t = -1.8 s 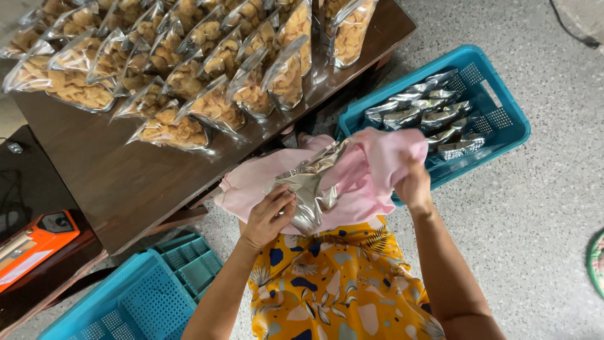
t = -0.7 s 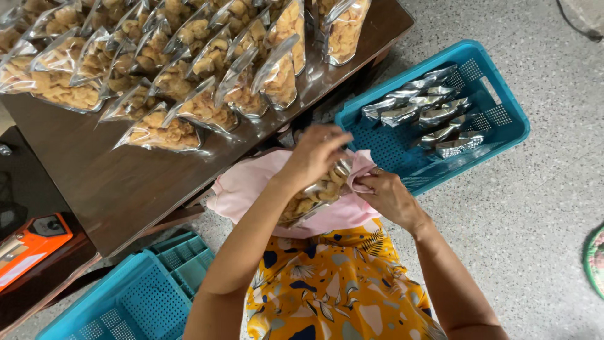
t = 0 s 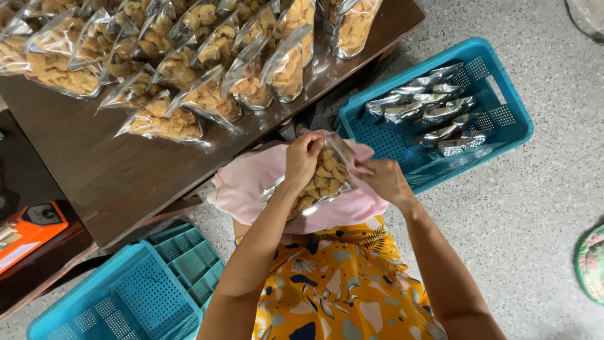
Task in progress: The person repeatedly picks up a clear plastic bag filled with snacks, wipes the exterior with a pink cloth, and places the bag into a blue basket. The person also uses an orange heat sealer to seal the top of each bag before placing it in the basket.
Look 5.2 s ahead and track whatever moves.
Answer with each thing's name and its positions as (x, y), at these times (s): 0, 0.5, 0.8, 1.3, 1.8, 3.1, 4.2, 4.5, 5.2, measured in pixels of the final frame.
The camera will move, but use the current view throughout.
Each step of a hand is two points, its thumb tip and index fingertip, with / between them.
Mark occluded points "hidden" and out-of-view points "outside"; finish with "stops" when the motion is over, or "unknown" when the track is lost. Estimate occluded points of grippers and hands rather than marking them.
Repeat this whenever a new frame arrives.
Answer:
pink cloth: (255, 181) (252, 180) (248, 180) (360, 186) (256, 180) (250, 185) (285, 188) stops
clear silver-backed snack bag: (318, 181) (316, 181) (314, 180) (313, 184) (310, 184) (314, 186) (284, 184) (187, 203) (31, 95)
left hand: (322, 140)/(321, 136) (320, 141)/(320, 136) (324, 141)/(323, 137) (346, 150)/(328, 139) (341, 149)/(328, 136) (326, 142)/(326, 140) (280, 141)/(282, 135) (152, 195)/(150, 176) (12, 91)/(9, 81)
right hand: (356, 170)/(358, 169) (333, 141)/(338, 135) (362, 189)/(368, 186) (432, 160)/(419, 159) (349, 168)/(353, 154) (342, 165)/(345, 159) (329, 160)/(319, 149) (192, 163)/(173, 162) (58, 81)/(23, 66)

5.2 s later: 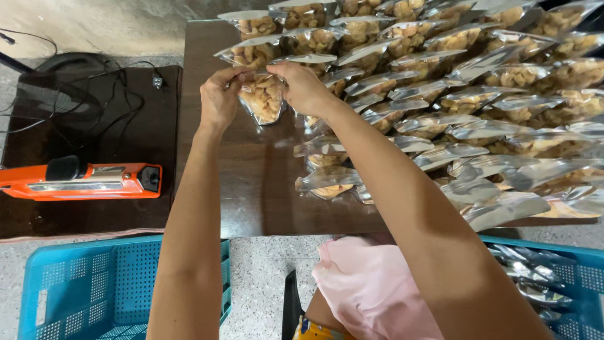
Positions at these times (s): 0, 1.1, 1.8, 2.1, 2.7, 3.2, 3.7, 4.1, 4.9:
pink cloth: (373, 288) (373, 288) (373, 288) (373, 288) (373, 288) (340, 294) (425, 305) (364, 260) (359, 302)
clear silver-backed snack bag: (261, 94) hidden hidden hidden (325, 110) stops
clear silver-backed snack bag: (509, 266) (509, 266) (490, 259) (542, 299) (471, 289) (440, 288) (466, 300) (474, 302) (405, 296)
left hand: (241, 76)/(243, 67) (458, 292)/(464, 287) (440, 292)/(448, 288) (459, 292)/(456, 272) (393, 270)/(382, 266) (366, 273)/(362, 272) (389, 275)/(384, 268) (379, 275)/(380, 251) (367, 277)/(361, 265)
right hand: (280, 90)/(267, 65) (483, 279)/(487, 265) (466, 263)/(468, 264) (501, 297)/(499, 295) (451, 301)/(443, 293) (445, 260)/(445, 265) (485, 339)/(479, 330) (436, 267)/(440, 255) (429, 265)/(428, 252)

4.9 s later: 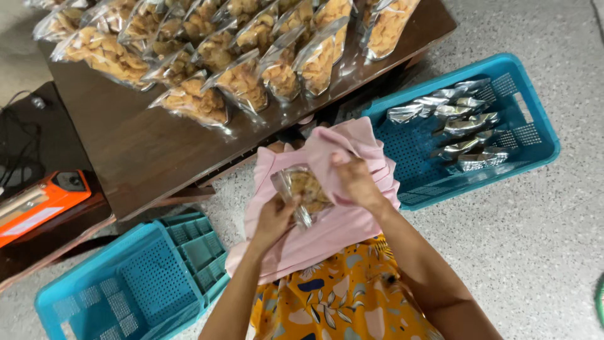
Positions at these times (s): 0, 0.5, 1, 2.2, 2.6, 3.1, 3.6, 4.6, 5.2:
pink cloth: (321, 227) (326, 199) (352, 204) (334, 204) (329, 220) (335, 199) (341, 224) (352, 216) (331, 225)
clear silver-backed snack bag: (304, 192) (312, 157) (333, 162) (315, 176) (343, 168) (323, 192) (331, 181) (332, 191) (339, 181)
left hand: (291, 198)/(290, 192) (317, 173)/(317, 168) (293, 175)/(297, 173) (313, 181)/(316, 185) (308, 175)/(310, 176) (311, 212)/(315, 211) (311, 201)/(309, 203) (354, 164)/(359, 165) (354, 142)/(355, 138)
right hand: (330, 158)/(333, 149) (323, 186)/(323, 169) (489, 163)/(482, 151) (331, 203)/(338, 181) (397, 144)/(401, 150) (345, 210)/(353, 190) (420, 147)/(405, 144) (444, 155)/(422, 148) (371, 157)/(385, 161)

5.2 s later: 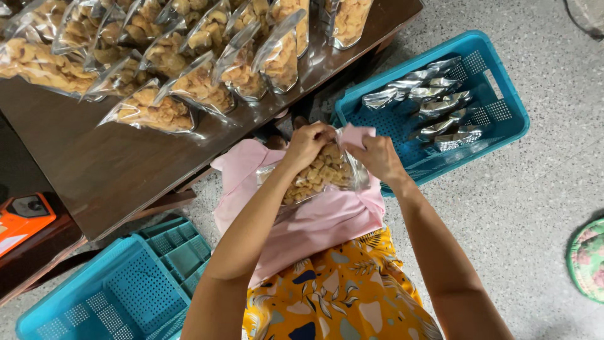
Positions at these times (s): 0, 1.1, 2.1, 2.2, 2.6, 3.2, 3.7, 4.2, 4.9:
pink cloth: (311, 219) (314, 223) (325, 215) (324, 215) (319, 219) (319, 220) (320, 219) (320, 223) (310, 214)
clear silver-backed snack bag: (316, 175) (315, 179) (315, 180) (314, 181) (314, 183) (312, 185) (315, 183) (317, 184) (313, 194)
left hand: (330, 134)/(331, 129) (328, 142)/(328, 138) (349, 144)/(325, 133) (350, 144)/(325, 135) (349, 147)/(329, 139) (342, 142)/(329, 134) (330, 143)/(332, 138) (339, 141)/(338, 138) (342, 171)/(344, 160)
right hand: (348, 149)/(362, 152) (339, 140)/(349, 148) (417, 162)/(411, 159) (383, 168)/(383, 158) (356, 170)/(367, 152) (345, 157)/(358, 149) (344, 149)/(345, 143) (343, 155)/(344, 153) (368, 208)/(361, 188)

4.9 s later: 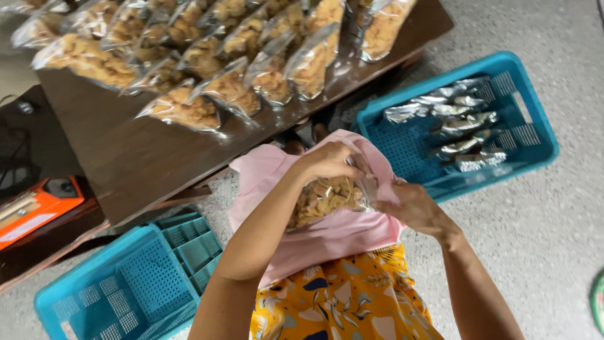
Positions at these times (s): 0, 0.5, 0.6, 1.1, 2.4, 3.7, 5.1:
pink cloth: (326, 231) (326, 231) (326, 231) (326, 231) (326, 231) (326, 231) (309, 221)
clear silver-backed snack bag: (328, 196) (214, 191) (141, 186) outside hidden hidden (143, 72)
clear silver-backed snack bag: (464, 144) (464, 144) (464, 144) (464, 144) (443, 142) (321, 164) (328, 171)
left hand: (358, 177)/(361, 166) (231, 178)/(236, 168) (173, 179)/(180, 164) (53, 101)/(61, 93) (373, 150)/(374, 149) (281, 156)/(278, 157) (303, 179)/(306, 174)
right hand: (383, 215)/(376, 194) (274, 173)/(266, 147) (222, 162)/(214, 150) (90, 70)/(81, 69) (420, 140)/(428, 151) (394, 168)/(401, 180) (386, 158)/(383, 154)

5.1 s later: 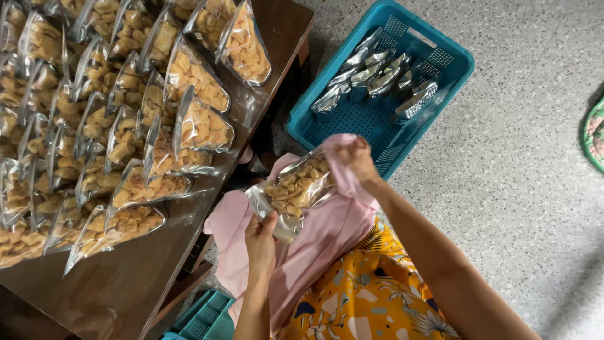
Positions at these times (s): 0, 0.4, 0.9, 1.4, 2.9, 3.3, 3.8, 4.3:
pink cloth: (311, 236) (313, 213) (312, 237) (301, 218) (270, 220) (307, 249) (305, 247) (318, 240)
clear silver-backed snack bag: (294, 191) (297, 175) (291, 189) (292, 223) (323, 209) (318, 205) (313, 204) (310, 210)
left hand: (272, 213)/(274, 206) (274, 217)/(276, 211) (266, 218)/(264, 211) (280, 244)/(280, 241) (329, 164)/(333, 156) (331, 159)/(329, 156) (313, 160)/(316, 154) (339, 161)/(315, 153)
right hand: (342, 149)/(340, 147) (309, 228)/(308, 216) (345, 144)/(347, 143) (295, 254)/(307, 243) (344, 173)/(349, 171) (367, 205)/(376, 208) (330, 168)/(342, 172) (414, 181)/(411, 178)

